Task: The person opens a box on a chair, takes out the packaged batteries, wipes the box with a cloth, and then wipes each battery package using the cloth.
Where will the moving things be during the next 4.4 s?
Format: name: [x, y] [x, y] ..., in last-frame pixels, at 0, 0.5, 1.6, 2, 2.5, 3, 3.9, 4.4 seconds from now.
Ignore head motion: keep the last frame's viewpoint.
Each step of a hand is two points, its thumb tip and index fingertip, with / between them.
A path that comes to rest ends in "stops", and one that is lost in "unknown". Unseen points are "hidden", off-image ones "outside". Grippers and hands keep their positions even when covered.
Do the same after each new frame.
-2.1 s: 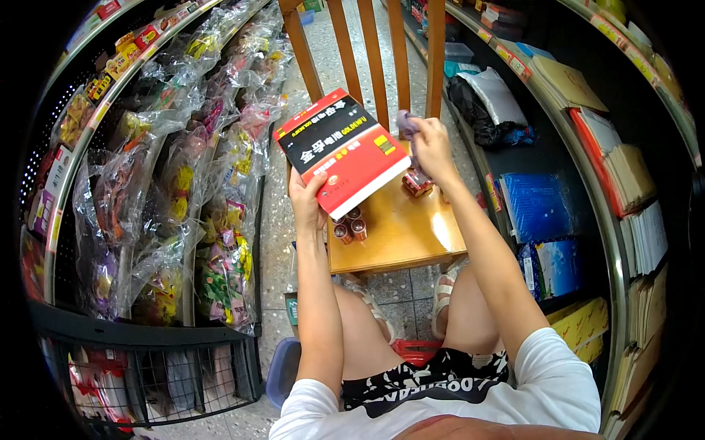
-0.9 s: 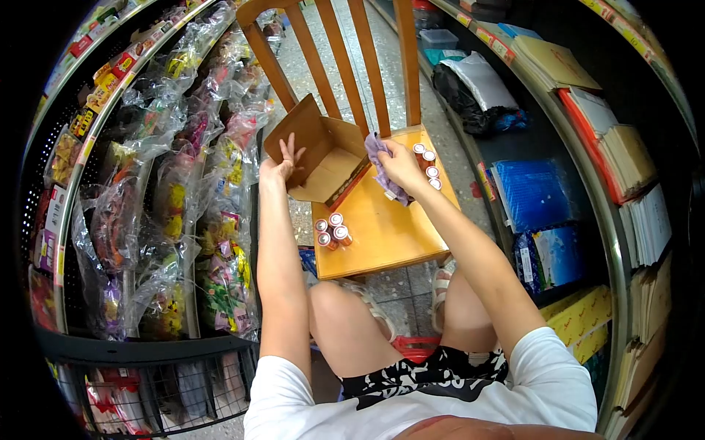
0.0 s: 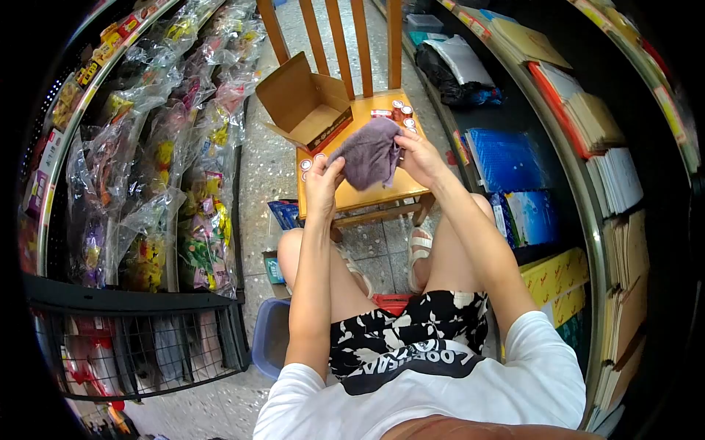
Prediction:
purple cloth: [367, 154] [381, 172] [406, 211] [401, 160] [388, 147] [391, 122] [393, 170] [392, 173]
left hand: [341, 157]/[340, 159] [361, 181]/[356, 169] [386, 202]/[374, 185] [343, 136]/[340, 136] [329, 109]/[325, 108] [323, 106]/[318, 104] [343, 149]/[344, 146] [369, 200]/[366, 206]
right hand: [394, 134]/[381, 126] [402, 161]/[392, 151] [395, 164]/[398, 163] [411, 105]/[412, 103] [443, 100]/[439, 93] [447, 102]/[447, 92] [427, 143]/[428, 138] [436, 150]/[447, 141]

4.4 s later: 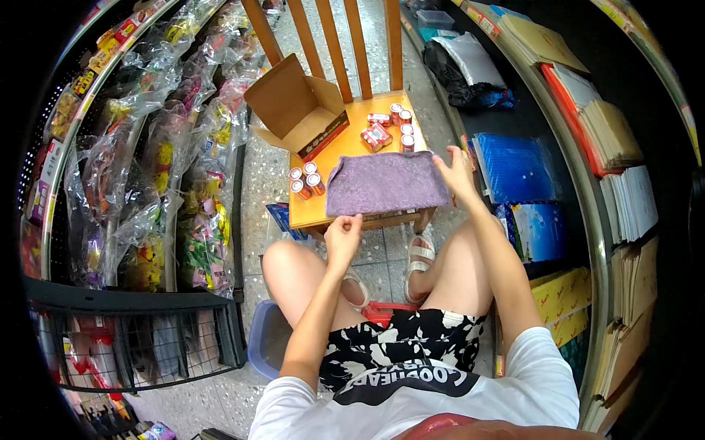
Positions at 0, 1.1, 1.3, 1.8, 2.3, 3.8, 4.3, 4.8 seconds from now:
purple cloth: [386, 184] [409, 176] [414, 178] [413, 193] [380, 205] [403, 188] [383, 139] [349, 119]
red battery two-pack: [314, 178] [314, 178] [314, 178] [314, 178] [314, 178] [321, 180] [328, 135] [336, 140]
left hand: [358, 213]/[357, 219] [435, 201]/[428, 198] [436, 215]/[428, 209] [396, 215]/[393, 216] [360, 181]/[353, 164] [282, 183]/[329, 156] [294, 127]/[339, 120] [308, 128]/[340, 121]
right hand: [435, 159]/[449, 149] [434, 158]/[429, 163] [434, 156]/[432, 160] [443, 177]/[440, 163] [388, 201]/[373, 181] [376, 193]/[368, 180] [376, 133]/[365, 116] [353, 135]/[339, 118]

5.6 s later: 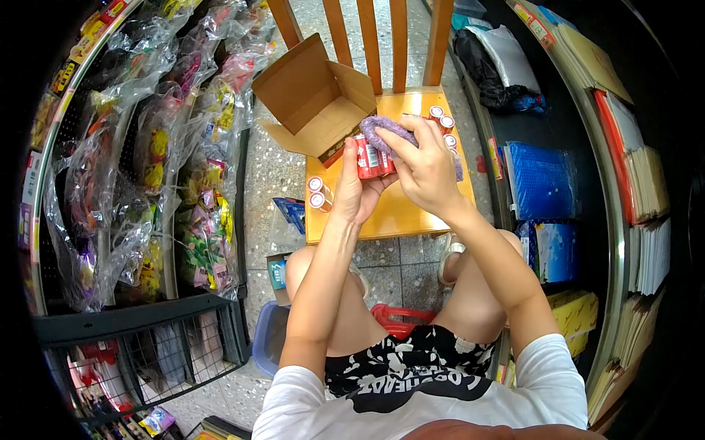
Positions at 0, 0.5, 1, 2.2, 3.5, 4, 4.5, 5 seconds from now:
purple cloth: [393, 135] [375, 171] [382, 155] [410, 137] [409, 165] [413, 154] [398, 139] [397, 141]
red battery two-pack: [372, 157] [361, 147] [368, 158] [400, 169] [369, 152] [384, 151] [378, 154] [377, 157]
left hand: [342, 140]/[377, 133] [323, 142]/[368, 138] [334, 144]/[372, 137] [415, 185]/[394, 142] [335, 146]/[369, 128] [358, 145]/[376, 138] [355, 146]/[371, 141] [357, 147]/[371, 144]
right hand: [397, 155]/[382, 132] [384, 183]/[362, 165] [388, 172]/[369, 153] [419, 151]/[402, 140] [403, 156]/[393, 134] [409, 149]/[397, 125] [401, 158]/[387, 138] [401, 160]/[386, 141]

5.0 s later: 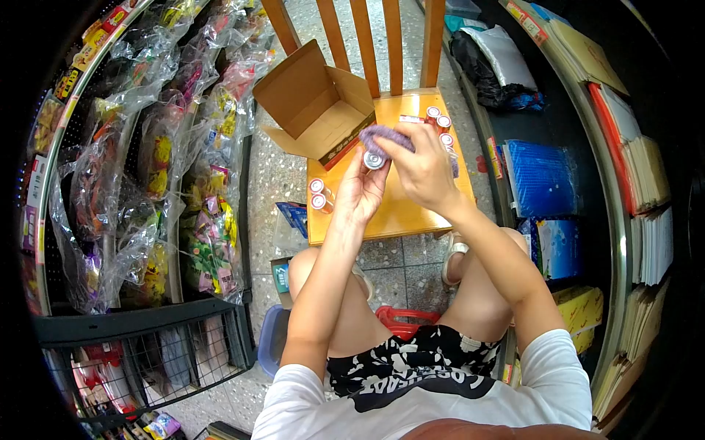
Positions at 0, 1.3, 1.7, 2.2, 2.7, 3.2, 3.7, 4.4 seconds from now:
purple cloth: [392, 140] [390, 158] [403, 156] [402, 158] [403, 162] [406, 164] [413, 174] [489, 211]
red battery two-pack: [374, 157] [342, 109] [339, 110] [346, 115] [351, 113] [352, 115] [357, 114] [358, 114]
left hand: [355, 148]/[369, 145] [338, 108]/[332, 105] [341, 105]/[335, 107] [360, 115]/[341, 121] [367, 117]/[354, 120] [364, 115]/[351, 116] [365, 114]/[352, 110] [456, 164]/[437, 138]
right hand: [397, 158]/[382, 140] [383, 148]/[373, 128] [378, 149]/[363, 127] [380, 156]/[369, 147] [375, 162]/[370, 152] [379, 165]/[372, 153] [386, 174]/[377, 164] [445, 205]/[440, 197]

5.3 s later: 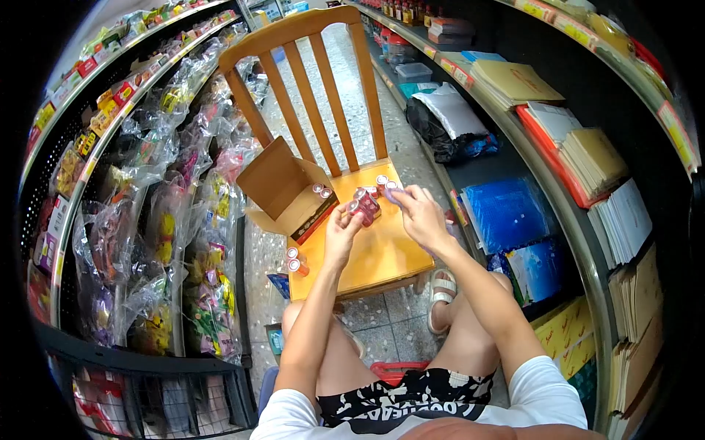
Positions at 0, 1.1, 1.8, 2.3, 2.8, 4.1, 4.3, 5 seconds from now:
purple cloth: [399, 197] [339, 204] [332, 218] [341, 200] [335, 208] [342, 205] [345, 196] [340, 205]
red battery two-pack: [365, 209] [330, 216] [316, 209] [335, 219] [335, 223] [327, 212] [335, 215] [337, 221]
left hand: [359, 213]/[355, 203] [315, 209]/[329, 201] [297, 211]/[310, 204] [321, 212]/[333, 205] [319, 213]/[333, 205] [304, 211]/[322, 204] [310, 211]/[329, 206] [313, 213]/[332, 207]
right hand: [405, 207]/[393, 196] [346, 216]/[331, 201] [338, 229]/[321, 218] [347, 213]/[332, 198] [346, 221]/[327, 208] [349, 213]/[331, 203] [352, 208]/[334, 194] [347, 215]/[329, 205]

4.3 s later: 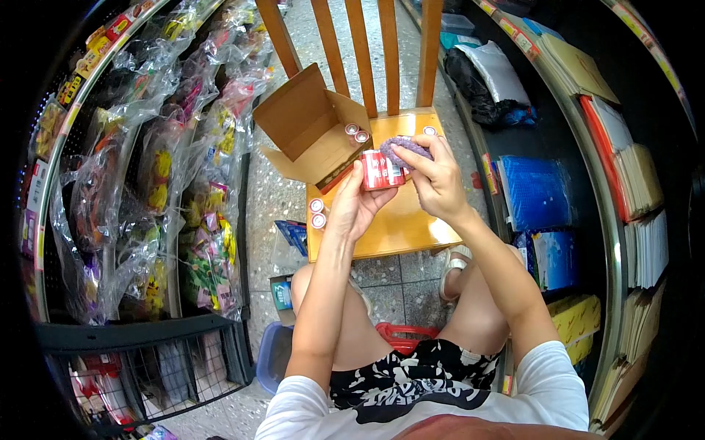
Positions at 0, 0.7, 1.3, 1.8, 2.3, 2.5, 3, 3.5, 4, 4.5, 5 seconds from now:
purple cloth: [408, 151] [400, 162] [393, 186] [387, 170] [385, 180] [392, 169] [397, 168] [399, 159] [389, 173] [402, 154] [388, 172]
red battery two-pack: [382, 169] [382, 176] [376, 180] [375, 180] [368, 160] [377, 171] [372, 168] [380, 173] [361, 163] [383, 173] [359, 163]
left hand: [353, 161]/[376, 157] [354, 163]/[380, 159] [359, 167]/[373, 162] [359, 166]/[380, 158] [344, 162]/[366, 156] [358, 163]/[382, 159] [352, 161]/[374, 156] [359, 164]/[381, 159] [338, 160]/[362, 156] [357, 162]/[378, 159] [332, 159]/[357, 154]
right hand: [413, 167]/[396, 148] [406, 175]/[388, 160] [394, 178]/[384, 152] [388, 175]/[375, 153] [393, 192]/[373, 177] [401, 183]/[383, 165] [400, 183]/[385, 163] [405, 175]/[389, 155] [397, 189]/[377, 171] [410, 171]/[391, 149] [396, 187]/[376, 171]

